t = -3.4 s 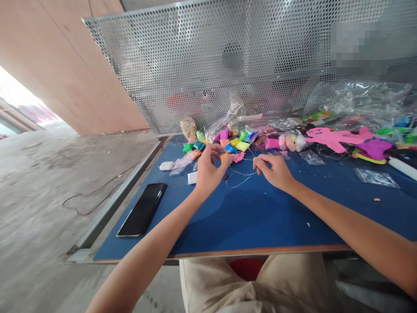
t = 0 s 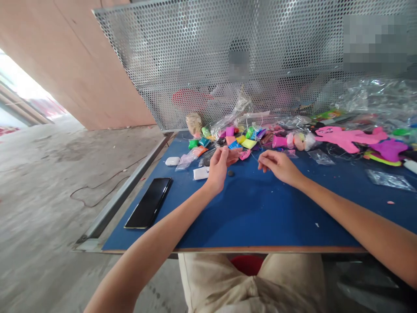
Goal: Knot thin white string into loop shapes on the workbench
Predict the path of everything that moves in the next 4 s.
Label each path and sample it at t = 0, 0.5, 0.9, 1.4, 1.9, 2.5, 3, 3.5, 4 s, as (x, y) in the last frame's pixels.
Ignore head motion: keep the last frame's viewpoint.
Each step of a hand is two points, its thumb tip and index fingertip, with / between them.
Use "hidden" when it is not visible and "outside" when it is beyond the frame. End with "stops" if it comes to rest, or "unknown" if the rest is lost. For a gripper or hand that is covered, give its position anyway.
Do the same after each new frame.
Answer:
thin white string: (244, 151) (255, 157) (249, 158) (251, 160) (251, 156) (252, 167) (250, 158) (252, 173) (259, 173)
left hand: (228, 147)/(232, 154) (244, 164)/(242, 162) (234, 153)/(238, 156) (237, 155)/(239, 158) (237, 157)/(237, 153) (236, 158)/(242, 158) (235, 155)/(238, 151) (231, 151)/(235, 146) (245, 177)/(249, 159)
right hand: (259, 160)/(259, 165) (270, 153)/(268, 160) (267, 152)/(263, 155) (268, 151)/(264, 153) (270, 150)/(264, 151) (263, 159)/(257, 159) (269, 151)/(263, 152) (271, 150)/(263, 151) (272, 149)/(265, 149)

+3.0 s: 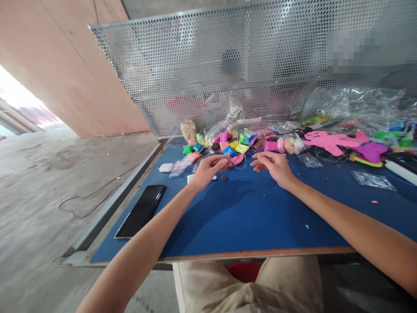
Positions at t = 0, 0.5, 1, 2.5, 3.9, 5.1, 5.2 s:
thin white string: (241, 163) (242, 178) (250, 178) (249, 173) (239, 160) (245, 181) (244, 181)
left hand: (226, 160)/(229, 157) (222, 157)/(227, 152) (236, 182)/(240, 164) (226, 160)/(231, 162) (221, 159)/(221, 158) (237, 175)/(236, 178) (237, 175)/(237, 177)
right hand: (258, 156)/(253, 157) (260, 156)/(253, 156) (261, 154)/(255, 154) (257, 159)/(253, 159) (258, 161)/(254, 161) (253, 171)/(253, 172) (252, 172)/(251, 174)

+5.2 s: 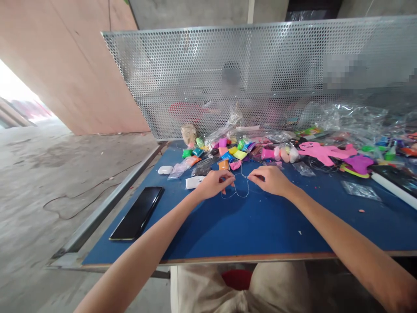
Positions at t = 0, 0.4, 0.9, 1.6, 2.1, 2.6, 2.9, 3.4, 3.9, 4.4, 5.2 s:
small bag of dark beads: (203, 167) (203, 167) hidden hidden hidden hidden (206, 164) (206, 162) (201, 170) (194, 176) (194, 176)
left hand: (236, 180)/(236, 182) (229, 175)/(230, 175) (218, 181)/(219, 175) (212, 167)/(214, 167) (213, 169)/(212, 167) (209, 169)/(207, 170) (205, 170)/(203, 168) (207, 171)/(205, 171) (201, 167)/(199, 166) (179, 150)/(180, 151) (173, 137)/(175, 137)
right hand: (250, 178)/(249, 180) (254, 178)/(254, 182) (251, 185)/(262, 192) (261, 176)/(260, 178) (254, 182)/(253, 183) (254, 183)/(252, 184) (254, 183)/(251, 184) (253, 184)/(251, 184) (253, 185)/(251, 184) (254, 184)/(251, 185) (252, 178)/(245, 178)

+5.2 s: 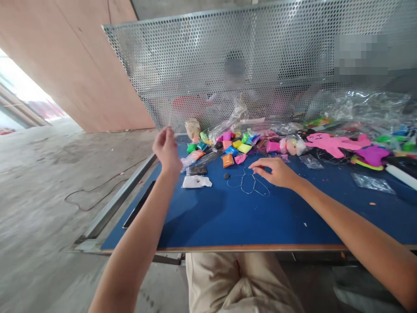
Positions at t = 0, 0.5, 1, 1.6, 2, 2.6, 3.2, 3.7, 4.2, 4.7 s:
thin white string: (248, 183) (258, 180) (262, 185) (251, 183) (247, 154) (244, 151) (250, 155) (248, 157) (242, 157) (259, 173)
left hand: (175, 130)/(178, 130) (254, 173)/(254, 174) (253, 191)/(246, 193) (247, 177)/(241, 179) (230, 143)/(229, 147) (228, 146)/(228, 145) (244, 155)/(241, 153) (240, 151)/(238, 150) (229, 146)/(227, 144) (246, 155)/(244, 154)
right hand: (256, 170)/(249, 170) (286, 141)/(276, 158) (311, 127)/(293, 144) (280, 144)/(272, 145) (274, 150)/(266, 146) (264, 154)/(257, 152) (258, 159)/(250, 156) (258, 163)/(250, 159) (258, 171)/(252, 172) (254, 162)/(247, 157)

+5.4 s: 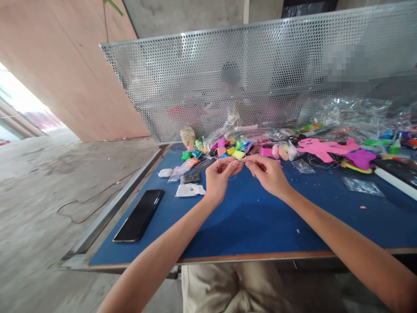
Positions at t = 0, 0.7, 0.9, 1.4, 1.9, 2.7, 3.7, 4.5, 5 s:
thin white string: (243, 162) (244, 170) (246, 171) (247, 175) (248, 180) (244, 183) stops
left hand: (238, 163)/(236, 161) (242, 165)/(240, 163) (233, 163)/(231, 169) (231, 166)/(225, 158) (247, 180)/(245, 172) (243, 176)/(244, 178) (244, 179)/(244, 181) stops
right hand: (247, 163)/(241, 161) (249, 165)/(246, 166) (254, 161)/(252, 163) (257, 166)/(255, 172) (253, 172)/(252, 176) (250, 175)/(246, 174) (248, 176)/(245, 178) stops

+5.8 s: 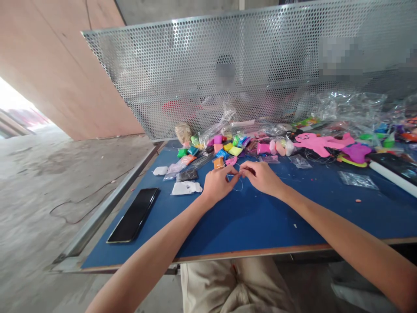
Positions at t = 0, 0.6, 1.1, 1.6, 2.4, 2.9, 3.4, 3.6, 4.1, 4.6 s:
thin white string: (238, 181) (243, 182) (239, 185) stops
left hand: (239, 175)/(236, 176) (242, 171)/(245, 175) (242, 180)/(241, 180) (246, 186)/(239, 183) (243, 187)/(242, 185) (244, 185)/(237, 185) (236, 184)/(236, 184) (238, 181)/(236, 182) (242, 180)/(241, 184) (235, 180)/(235, 180)

